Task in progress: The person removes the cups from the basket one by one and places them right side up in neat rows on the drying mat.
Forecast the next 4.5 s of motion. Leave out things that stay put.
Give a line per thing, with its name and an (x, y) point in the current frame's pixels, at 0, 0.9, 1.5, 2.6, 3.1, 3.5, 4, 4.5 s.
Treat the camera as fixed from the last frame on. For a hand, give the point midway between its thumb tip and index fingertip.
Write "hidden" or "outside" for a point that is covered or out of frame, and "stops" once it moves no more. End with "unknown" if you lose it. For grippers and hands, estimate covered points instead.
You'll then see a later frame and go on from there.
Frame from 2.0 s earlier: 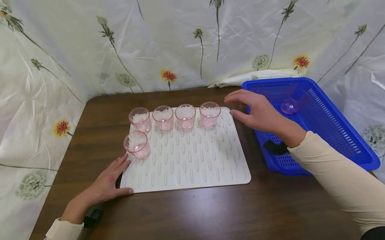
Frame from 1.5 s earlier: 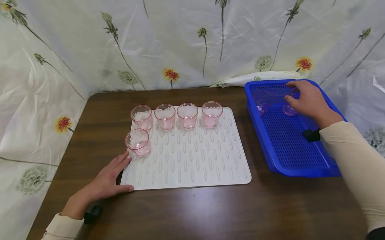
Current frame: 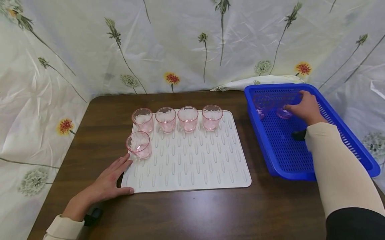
clear pink plastic cup: (288, 106) (286, 107) (302, 97) (217, 95) (186, 120) (170, 131) (168, 137) (166, 141)
right hand: (297, 100) (293, 100) (306, 87) (222, 94) (191, 121) (177, 131) (175, 135) (173, 138)

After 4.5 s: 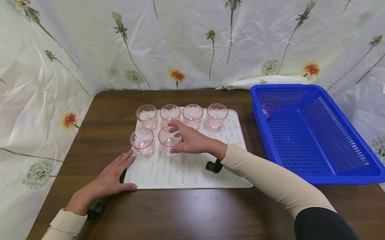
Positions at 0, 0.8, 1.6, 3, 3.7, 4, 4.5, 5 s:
right hand: (177, 136) (175, 137) (175, 137) (232, 104) (281, 91) (281, 96) (278, 100) (273, 105)

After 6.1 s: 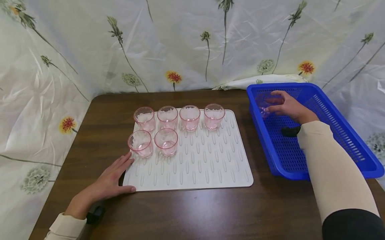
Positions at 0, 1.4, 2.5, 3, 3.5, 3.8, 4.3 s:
clear pink plastic cup: (266, 104) (265, 81) (200, 124) (193, 136) (193, 139) (191, 141) hidden
right hand: (272, 101) (272, 79) (206, 124) (199, 134) (199, 137) (197, 138) unknown

